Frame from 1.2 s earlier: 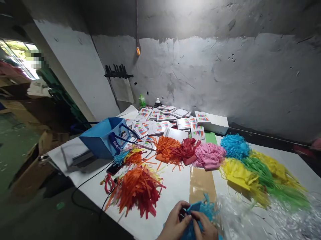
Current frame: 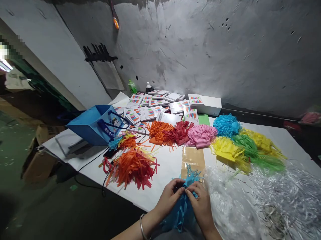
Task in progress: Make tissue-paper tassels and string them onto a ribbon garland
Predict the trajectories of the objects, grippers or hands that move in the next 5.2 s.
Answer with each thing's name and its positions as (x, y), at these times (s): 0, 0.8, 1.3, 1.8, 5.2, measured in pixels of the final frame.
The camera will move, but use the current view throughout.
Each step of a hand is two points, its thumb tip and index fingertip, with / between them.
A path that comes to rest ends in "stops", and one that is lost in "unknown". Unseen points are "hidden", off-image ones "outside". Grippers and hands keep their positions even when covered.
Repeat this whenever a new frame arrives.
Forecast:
stack of blue fringed tissue sheets: (184, 203) (184, 204) (185, 197) (185, 197) (143, 123)
left hand: (185, 188)/(186, 183) (182, 188)/(186, 183) (176, 191)/(182, 185) (174, 191)/(179, 185) (178, 180)/(180, 181)
right hand: (187, 189)/(186, 194) (188, 186)/(184, 186) (185, 191)/(183, 190) (178, 191)/(179, 193) unknown

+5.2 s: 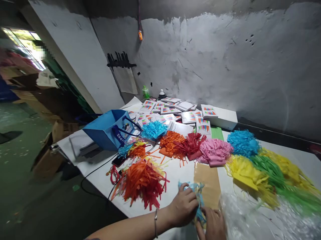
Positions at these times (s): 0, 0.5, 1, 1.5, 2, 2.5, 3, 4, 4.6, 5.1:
blue tissue-paper tassel: (198, 202) (214, 199) (194, 216) (194, 215) (194, 212) (192, 209) (190, 207) (192, 211) stops
left hand: (196, 208)/(198, 210) (198, 197)/(204, 199) outside/(196, 229) (189, 227)/(189, 212) (189, 217)/(188, 218) (186, 203)/(186, 205) (184, 199)/(186, 197) (189, 204)/(187, 207) (188, 214)/(189, 216) (186, 207)/(186, 207)

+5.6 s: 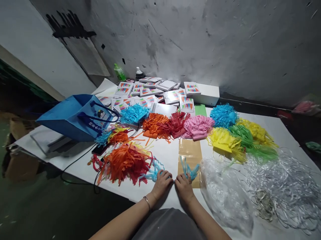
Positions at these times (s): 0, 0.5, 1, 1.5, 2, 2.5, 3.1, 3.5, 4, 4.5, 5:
blue tissue-paper tassel: (174, 179) (176, 182) (175, 182) (172, 187) (178, 195) (182, 193) (177, 210) (201, 210) (222, 230) (230, 226) (227, 227)
left hand: (172, 181)/(173, 183) (170, 178)/(171, 181) (173, 183)/(175, 185) (174, 185)/(174, 188) (182, 187)/(180, 189) (183, 194)/(184, 196) (166, 197)/(162, 199) (195, 205)/(191, 210) (217, 185)/(219, 187) (217, 186)/(216, 190) (219, 189)/(219, 192)
right hand: (176, 181)/(175, 183) (182, 179)/(181, 182) (178, 184)/(175, 184) (178, 185)/(173, 185) (183, 191)/(181, 186) (186, 197)/(184, 190) (194, 204)/(192, 186) (197, 214)/(191, 215) (225, 235)/(217, 238) (231, 232)/(222, 237) (227, 232)/(221, 238)

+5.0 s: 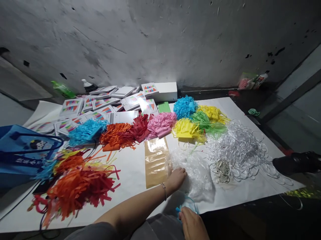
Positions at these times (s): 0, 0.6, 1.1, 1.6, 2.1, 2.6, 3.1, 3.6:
blue tissue-paper tassel: (184, 209) (184, 211) (185, 206) (134, 194) (103, 210) (97, 217) (110, 206) (110, 216)
left hand: (184, 176)/(185, 179) (188, 177)/(189, 178) (173, 187)/(172, 182) (117, 206)/(122, 194) (87, 228)/(86, 207) (77, 239)/(74, 226) (89, 237)/(87, 222) (92, 237)/(92, 216)
right hand: (182, 213)/(180, 221) (182, 214)/(180, 222) (186, 202)/(182, 200) (131, 206)/(131, 211) (98, 222)/(108, 227) (88, 231)/(100, 232) (95, 230)/outside (103, 232)/(103, 238)

